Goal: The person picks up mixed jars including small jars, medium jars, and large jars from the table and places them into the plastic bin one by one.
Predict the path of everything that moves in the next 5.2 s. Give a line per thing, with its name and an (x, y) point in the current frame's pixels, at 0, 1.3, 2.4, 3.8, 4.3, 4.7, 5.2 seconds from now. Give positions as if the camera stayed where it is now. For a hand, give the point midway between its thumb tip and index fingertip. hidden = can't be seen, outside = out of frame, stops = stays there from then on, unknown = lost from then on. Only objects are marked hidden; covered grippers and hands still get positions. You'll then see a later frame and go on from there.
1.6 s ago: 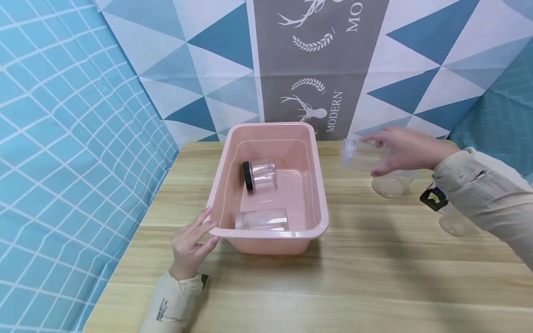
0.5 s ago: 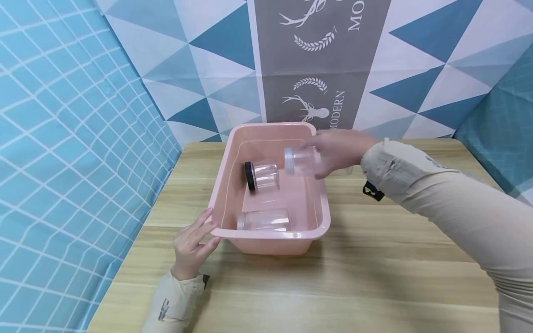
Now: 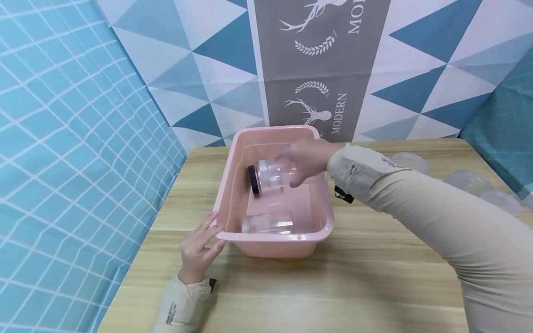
small clear plastic jar: (278, 174) (266, 183) (276, 201) stops
right hand: (279, 172) (263, 185) (263, 183) (352, 161) (402, 157) (409, 159) (446, 173)

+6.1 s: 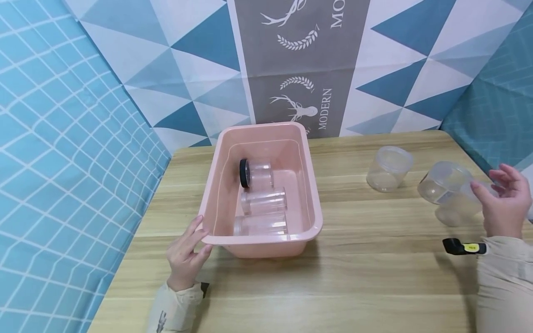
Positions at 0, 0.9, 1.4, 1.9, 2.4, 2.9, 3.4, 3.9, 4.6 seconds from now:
medium clear plastic jar: (461, 205) (467, 203) (466, 203) (468, 203) (482, 193) (487, 179) (490, 171) (473, 170) (436, 169)
right hand: (489, 173) (480, 189) (476, 191) (478, 189) (493, 177) (505, 164) (500, 148) (458, 151) (416, 160)

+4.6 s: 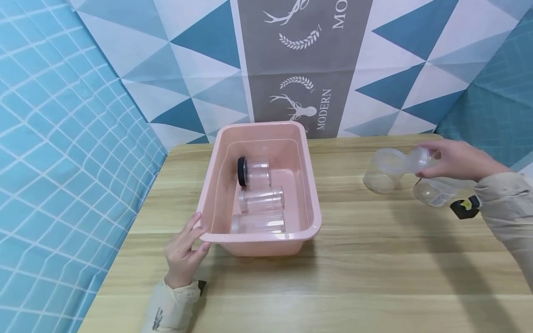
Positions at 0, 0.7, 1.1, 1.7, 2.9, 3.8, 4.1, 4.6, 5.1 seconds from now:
medium clear plastic jar: (435, 171) (385, 158) (343, 156) (290, 163) (256, 195) (273, 212) stops
right hand: (414, 162) (364, 159) (327, 161) (274, 169) (237, 194) (263, 173) (283, 167) (339, 157) (391, 131)

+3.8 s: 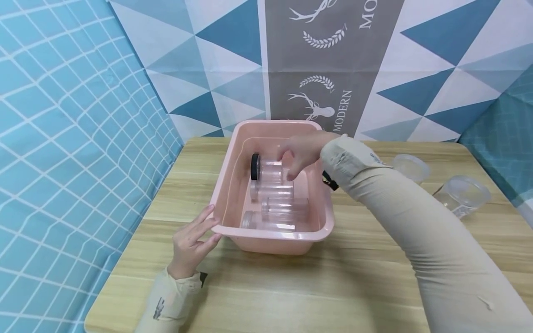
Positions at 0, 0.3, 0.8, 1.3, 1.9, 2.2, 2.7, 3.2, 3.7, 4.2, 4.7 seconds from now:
large clear plastic jar: (408, 172) (408, 172) (408, 172) (408, 172) (408, 172) (418, 178) (414, 176) (420, 170) (431, 153) (429, 148) (442, 136)
right hand: (279, 170) (300, 165) (358, 160) (414, 137) (422, 158) (417, 167) (412, 168) (423, 157) (429, 138) (419, 132) (425, 121)

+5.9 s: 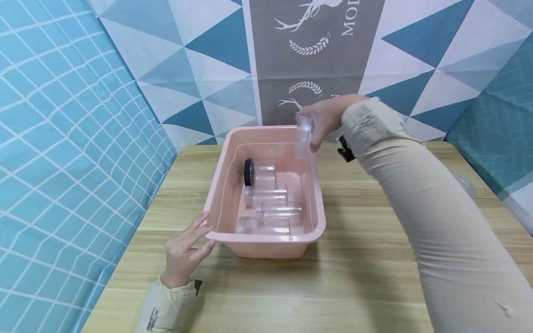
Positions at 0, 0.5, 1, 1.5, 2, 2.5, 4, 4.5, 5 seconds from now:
large clear plastic jar: (318, 137) (278, 147) (270, 162) (277, 191) stops
wide clear jar with red label: (463, 188) (463, 188) (463, 188) (463, 188) (463, 188) (463, 188) (450, 195) (452, 196) (461, 192)
right hand: (303, 135) (260, 148) (247, 153) (269, 151) (320, 163) (399, 176) (460, 186) (459, 189) (466, 185)

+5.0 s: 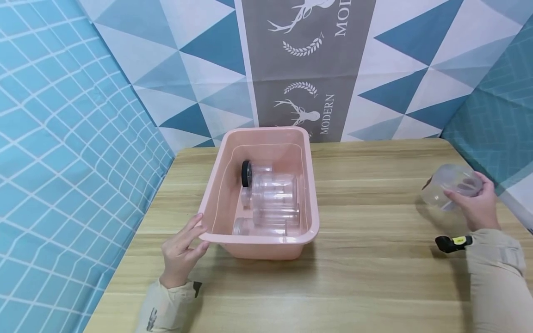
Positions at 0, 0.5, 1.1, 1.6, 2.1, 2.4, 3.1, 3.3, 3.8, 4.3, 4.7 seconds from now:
wide clear jar with red label: (451, 188) (447, 184) (443, 180) (444, 175) (436, 175) (440, 170) (441, 155) (439, 154) (419, 153) (396, 149) (380, 145)
right hand: (460, 181) (457, 179) (452, 174) (454, 167) (444, 164) (450, 159) (449, 141) (445, 139) (425, 139) (394, 143) (375, 142)

